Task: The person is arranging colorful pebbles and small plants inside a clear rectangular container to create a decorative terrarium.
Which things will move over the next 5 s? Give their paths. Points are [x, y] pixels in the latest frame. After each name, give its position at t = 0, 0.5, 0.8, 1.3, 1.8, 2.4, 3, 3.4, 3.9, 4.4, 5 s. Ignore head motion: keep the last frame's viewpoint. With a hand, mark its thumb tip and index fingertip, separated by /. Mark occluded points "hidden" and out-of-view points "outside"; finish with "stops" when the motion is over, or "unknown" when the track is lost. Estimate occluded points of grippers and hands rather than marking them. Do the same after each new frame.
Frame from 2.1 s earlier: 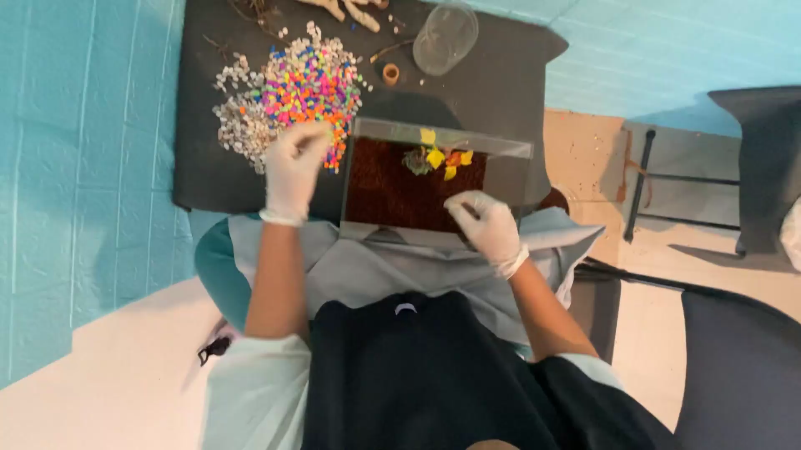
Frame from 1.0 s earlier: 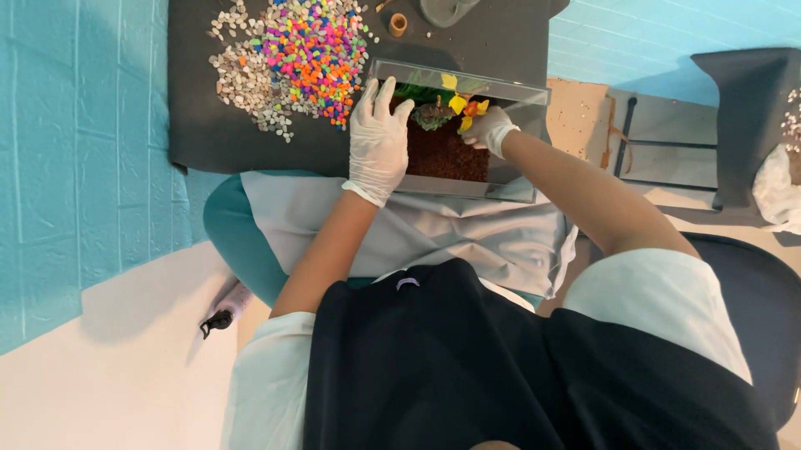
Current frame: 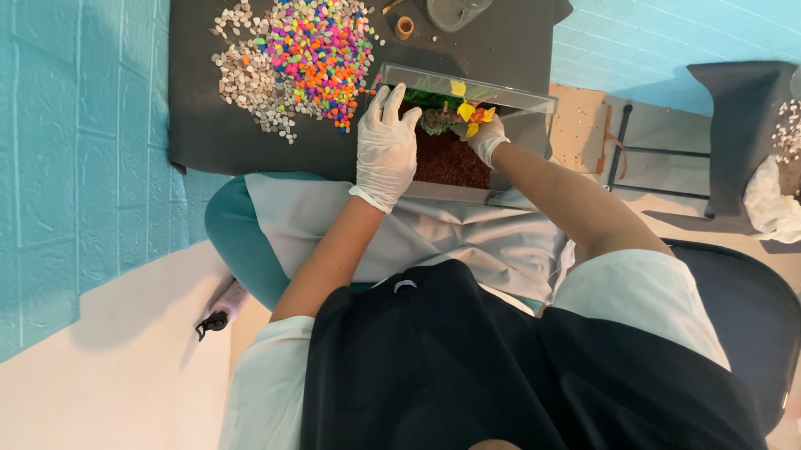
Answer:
small green pebble: hidden hidden hidden hidden hidden hidden hidden hidden hidden [402, 67] [478, 145]
left hand: [416, 114]/[402, 87] [419, 113]/[404, 92] [418, 117]/[410, 111] [415, 118]/[409, 115] [413, 117]/[409, 116] [411, 124]/[416, 110] outside outside [304, 3]/[304, 2] [403, 70]/[403, 55] [474, 149]/[479, 146]
right hand: [458, 126]/[465, 114] [468, 138]/[471, 120] [471, 133]/[474, 121] [478, 129]/[480, 121] [474, 129]/[477, 122] [459, 172]/[466, 179] [477, 159]/[476, 159] [478, 156]/[477, 158] [472, 158]/[476, 158] [478, 158]/[478, 156] [474, 148]/[473, 143]

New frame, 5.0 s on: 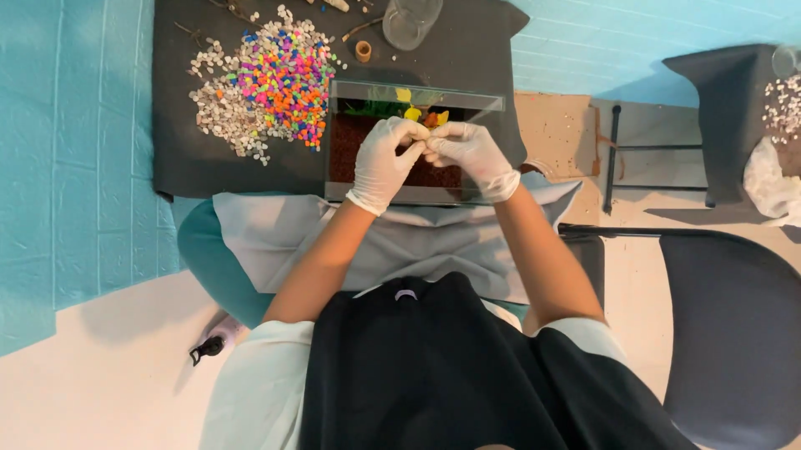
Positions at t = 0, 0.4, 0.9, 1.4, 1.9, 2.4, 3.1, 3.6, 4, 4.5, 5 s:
small green pebble: [428, 139] [431, 164] hidden hidden hidden hidden hidden hidden hidden hidden hidden
left hand: [423, 143]/[425, 138] [396, 145]/[396, 138] [379, 140]/[380, 139] stops
right hand: [426, 143]/[426, 139] [431, 165]/[433, 159] [424, 138]/[428, 142] [416, 128]/[421, 133] [420, 124]/[421, 131] [424, 134]/[424, 145] [427, 141]/[437, 131] [428, 130]/[439, 132] [435, 133]/[443, 131] [420, 127]/[435, 130] [426, 131]/[437, 131]

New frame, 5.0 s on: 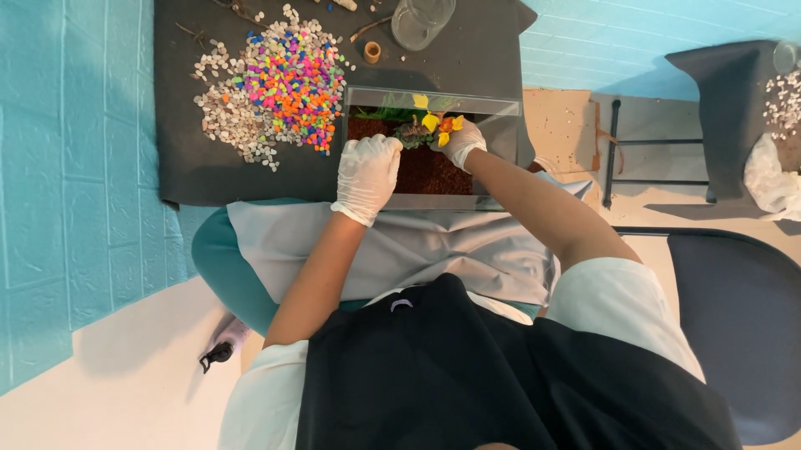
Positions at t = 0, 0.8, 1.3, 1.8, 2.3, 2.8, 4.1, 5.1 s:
small light green pebble: hidden hidden hidden hidden hidden hidden [447, 149] [447, 173]
left hand: [397, 150]/[398, 151] [396, 150]/[396, 152] [398, 149]/[397, 151] [328, 114]/[343, 107] [294, 96]/[295, 94] [298, 100]/[296, 92] [432, 143]/[439, 159] [411, 137]/[404, 138]
right hand: [437, 137]/[447, 136] [448, 131]/[452, 134] [455, 139]/[460, 142] [437, 177]/[439, 171] [437, 173]/[442, 170] [436, 172]/[439, 169] [440, 153]/[447, 145] [453, 178]/[451, 170]

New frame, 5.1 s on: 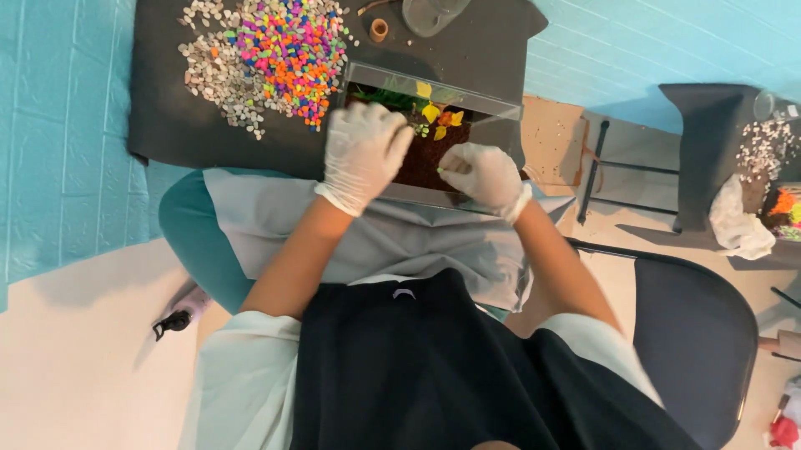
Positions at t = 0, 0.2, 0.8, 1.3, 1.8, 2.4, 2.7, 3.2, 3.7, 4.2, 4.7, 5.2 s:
left hand: [410, 128]/[402, 128] [373, 124]/[372, 96] [369, 125]/[372, 103] stops
right hand: [444, 175]/[444, 167] [447, 166]/[444, 170] [426, 135]/[433, 121] [423, 130]/[429, 125] [425, 132]/[436, 120] [428, 132]/[437, 129] [422, 137]/[425, 135] [423, 143]/[430, 143] [423, 137]/[425, 141] [429, 139]/[436, 132] [428, 130]/[432, 121] [428, 136]/[436, 126]

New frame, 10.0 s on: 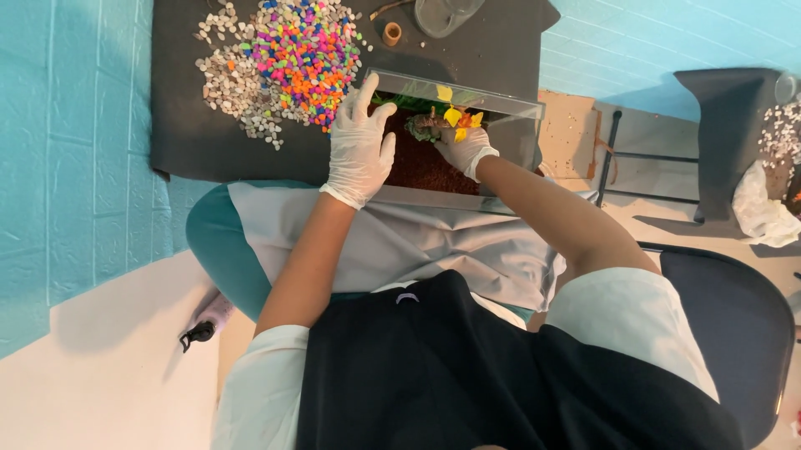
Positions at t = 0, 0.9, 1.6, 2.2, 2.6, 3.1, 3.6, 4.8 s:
left hand: [389, 132]/[392, 114] [392, 124]/[390, 99] [227, 51]/[233, 45] [237, 40]/[233, 46] [243, 20]/[244, 19] [299, 47]/[306, 45] [425, 167]/[425, 162] [452, 159]/[429, 171]
right hand: [437, 143]/[442, 128] [438, 167]/[452, 162] [445, 167]/[445, 166] [442, 166]/[444, 166] [445, 163]/[447, 166] [495, 145]/[483, 154] [493, 143]/[483, 144] [450, 165]/[445, 160]

